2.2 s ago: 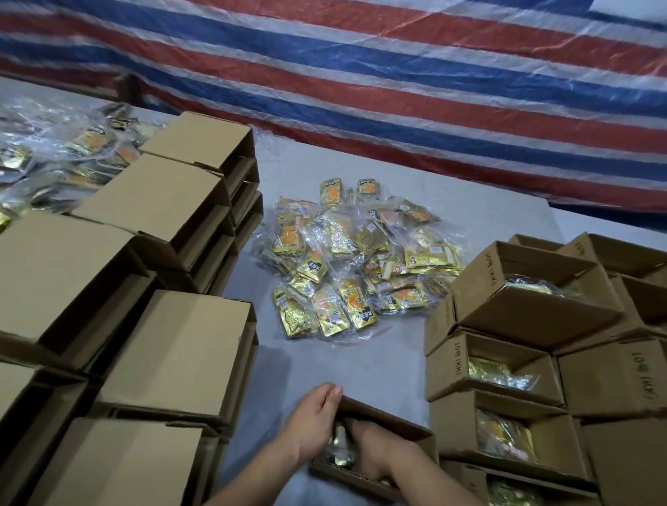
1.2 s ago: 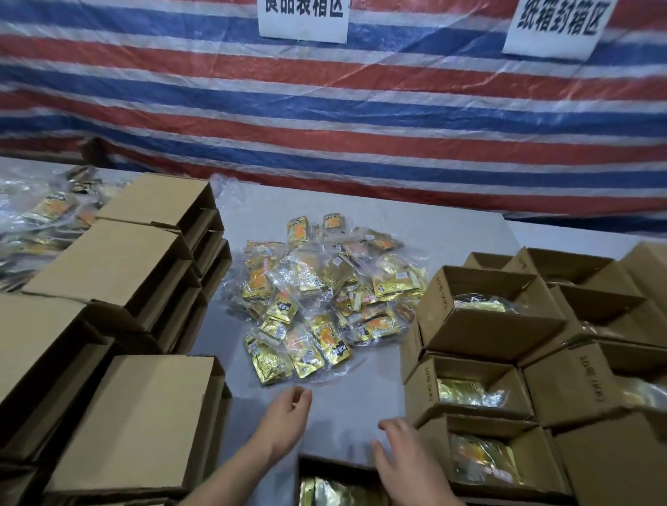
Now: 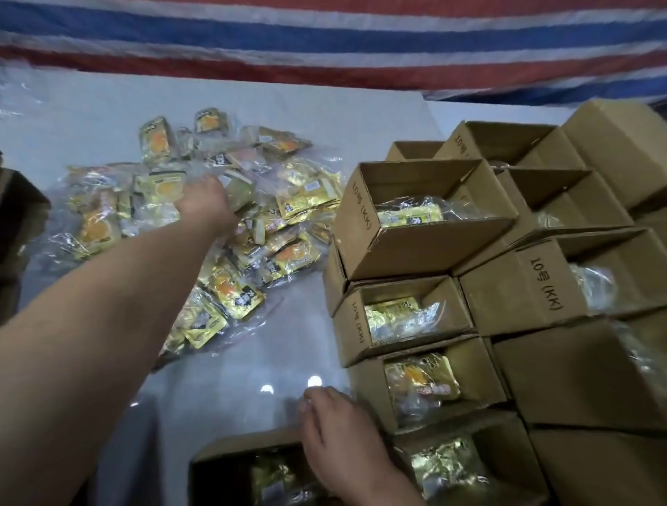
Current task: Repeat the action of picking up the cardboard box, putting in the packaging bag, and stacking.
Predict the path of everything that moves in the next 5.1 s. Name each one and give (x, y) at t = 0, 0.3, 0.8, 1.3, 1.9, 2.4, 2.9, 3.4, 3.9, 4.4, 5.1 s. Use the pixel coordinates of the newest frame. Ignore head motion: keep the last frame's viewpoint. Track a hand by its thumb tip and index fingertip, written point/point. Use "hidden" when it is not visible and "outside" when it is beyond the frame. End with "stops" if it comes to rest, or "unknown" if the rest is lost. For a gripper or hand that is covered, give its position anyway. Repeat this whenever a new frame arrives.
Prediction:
open cardboard box: (266, 475) (266, 475) (266, 475) (266, 475) (277, 497) (287, 493) (284, 495) (282, 493) (282, 492) (480, 329) (485, 301)
clear bag of gold snack packets: (235, 193) (235, 164) (335, 316) (384, 376) outside outside outside (447, 280) stops
left hand: (231, 220)/(203, 183) (248, 205)/(222, 174) (390, 383)/(341, 323) (289, 386)/(268, 312) (205, 459)/(219, 466) (216, 458)/(226, 460) (214, 454)/(224, 463) (214, 447)/(209, 426) (175, 453)/(186, 425) (364, 275)/(376, 277) (399, 257)/(389, 260)
right hand: (302, 404)/(302, 408) (300, 398)/(302, 400) (366, 316)/(286, 306) (375, 364)/(321, 326) outside outside/(228, 481) (244, 484)/(250, 467) (332, 451)/(329, 416) (368, 428)/(372, 446) (551, 268)/(545, 271) (538, 245)/(527, 231)

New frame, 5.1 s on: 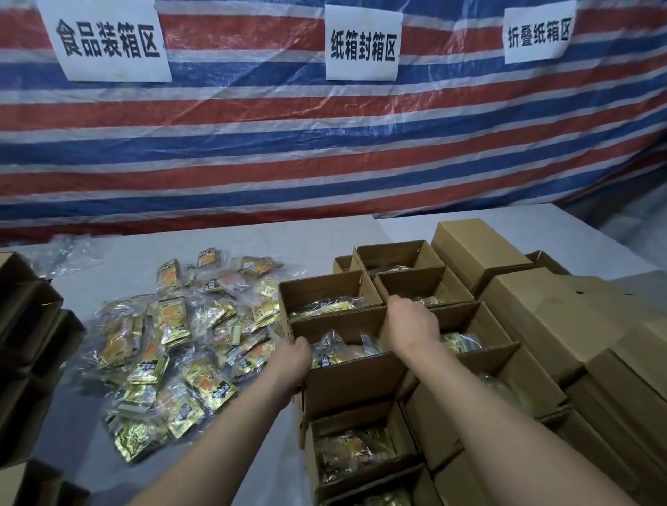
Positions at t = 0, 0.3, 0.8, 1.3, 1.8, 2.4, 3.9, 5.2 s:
left hand: (300, 339)/(303, 342) (300, 319)/(288, 326) (239, 344)/(244, 355) outside outside outside (199, 481)/(193, 500) (190, 385)/(180, 393)
right hand: (398, 321)/(391, 312) (375, 303)/(384, 300) (314, 322)/(325, 305) (205, 323)/(214, 313) outside outside (242, 484)/(246, 486) (238, 471)/(250, 467)

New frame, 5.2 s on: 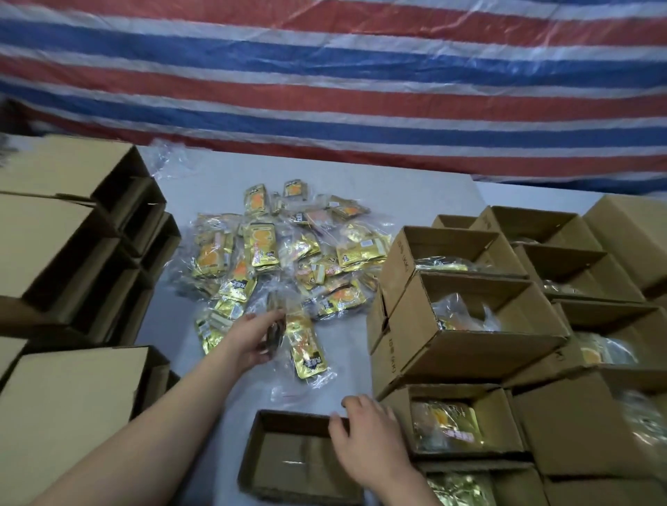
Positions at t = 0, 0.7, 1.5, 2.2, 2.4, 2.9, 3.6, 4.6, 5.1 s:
open cardboard box: (304, 457) (299, 485) (306, 462) (303, 461) (301, 461) (301, 460) (332, 457) (306, 472) (306, 472)
clear bag of gold snack packets: (273, 329) (373, 343) (287, 464) (287, 460) (287, 454) (310, 463) stops
clear bag of gold snack packets: (305, 349) (305, 349) (305, 349) (305, 349) (305, 349) (305, 349) (300, 324) (328, 316) (341, 371)
left hand: (287, 314)/(271, 317) (336, 332)/(332, 325) (270, 409)/(283, 421) (275, 410)/(282, 422) (275, 409)/(283, 424) (273, 395)/(281, 407) (316, 338)/(275, 321) (348, 314)/(334, 274) (277, 395)/(276, 376)
right hand: (332, 409)/(337, 406) (367, 309)/(348, 308) (297, 483)/(293, 471) (277, 457)/(288, 447) (272, 459)/(279, 446) (319, 399)/(325, 408) (325, 407)/(336, 418) (338, 291)/(306, 296) (309, 401)/(323, 339)

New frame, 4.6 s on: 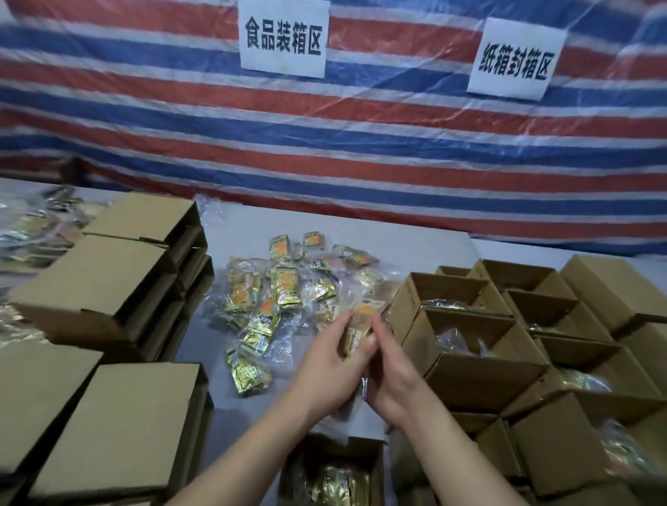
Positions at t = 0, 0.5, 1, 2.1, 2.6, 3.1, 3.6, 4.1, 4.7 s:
open cardboard box: (333, 473) (333, 473) (323, 489) (333, 484) (337, 482) (346, 459) (487, 431) (505, 413) (497, 413)
clear bag of gold snack packets: (360, 332) (365, 376) (294, 452) (309, 479) (492, 421) stops
left hand: (373, 333)/(360, 304) (306, 410)/(303, 396) (295, 451)/(300, 451) (302, 437)/(309, 452) (305, 436)/(301, 426) (287, 416)/(266, 400) (421, 358)/(415, 362) (448, 354)/(441, 366) (453, 354)/(441, 359)
right hand: (366, 315)/(340, 320) (341, 402)/(352, 355) (315, 480)/(300, 456) (309, 483)/(309, 491) (373, 447)/(374, 437) (399, 449)/(385, 425) (542, 403)/(523, 386) (547, 382)/(535, 371) (555, 385)/(531, 370)

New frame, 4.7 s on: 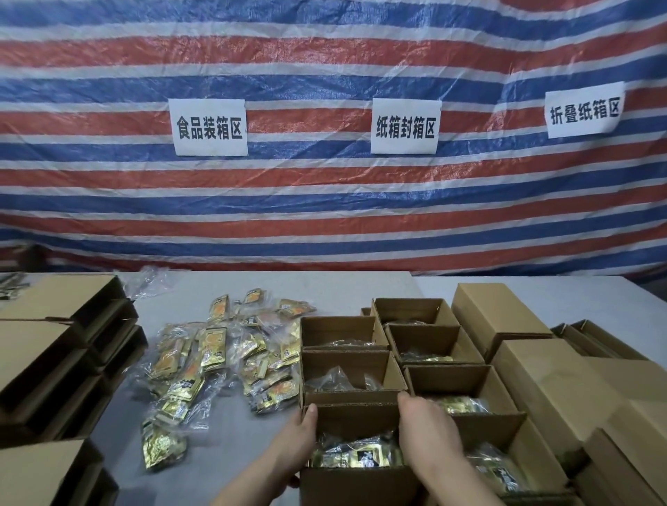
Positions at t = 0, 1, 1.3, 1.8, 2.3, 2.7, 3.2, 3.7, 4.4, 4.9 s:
open cardboard box: (31, 360) (31, 360) (31, 360) (9, 369) (74, 359) (167, 464) outside outside outside outside
left hand: (311, 395)/(314, 402) (218, 399)/(218, 391) (57, 394)/(68, 400) (21, 384)/outside outside (125, 412)/(135, 415) (173, 494)/(174, 502) (182, 491)/outside (188, 440)/(142, 434) (176, 434)/(176, 449)
right hand: (414, 414)/(397, 402) (369, 398)/(370, 410) (214, 390)/(215, 399) (106, 402)/(113, 402) (95, 384)/(112, 372) (178, 419)/(191, 385) (237, 490)/(227, 490) (242, 498)/(239, 494) (219, 481)/(240, 473) (213, 434)/(222, 429)

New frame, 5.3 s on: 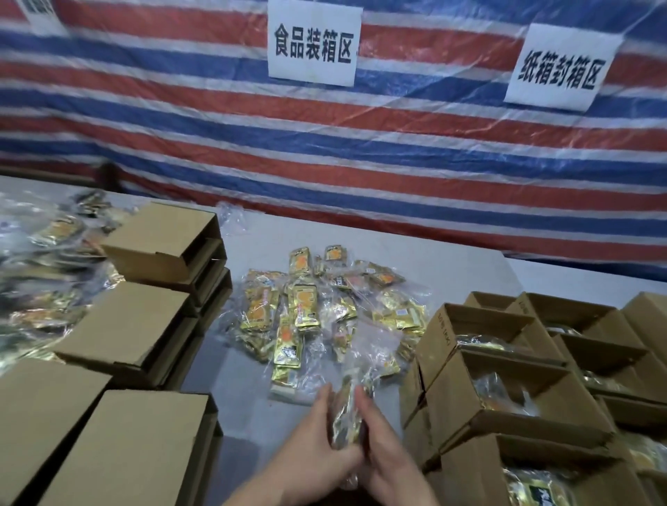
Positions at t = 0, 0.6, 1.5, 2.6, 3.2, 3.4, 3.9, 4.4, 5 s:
clear bag of gold snack packets: (349, 412) (345, 473) outside outside stops
clear bag of gold snack packets: (304, 307) (304, 307) (304, 307) (304, 307) (304, 307) (302, 297) (297, 293) (362, 321) (398, 430)
left hand: (364, 443)/(348, 378) (303, 473)/(309, 466) (300, 471)/(303, 483) (297, 468)/(304, 481) (314, 333)/(292, 324) (331, 309)/(297, 294) (316, 319)/(299, 306) (372, 349)/(383, 303) (303, 439)/(301, 431)
right hand: (339, 395)/(319, 397) (334, 502)/(326, 448) outside/(308, 498) (337, 467)/(335, 461) (360, 399)/(358, 416) (368, 375)/(364, 384) (373, 380)/(370, 380) (364, 299)/(354, 301) (376, 423)/(374, 406)

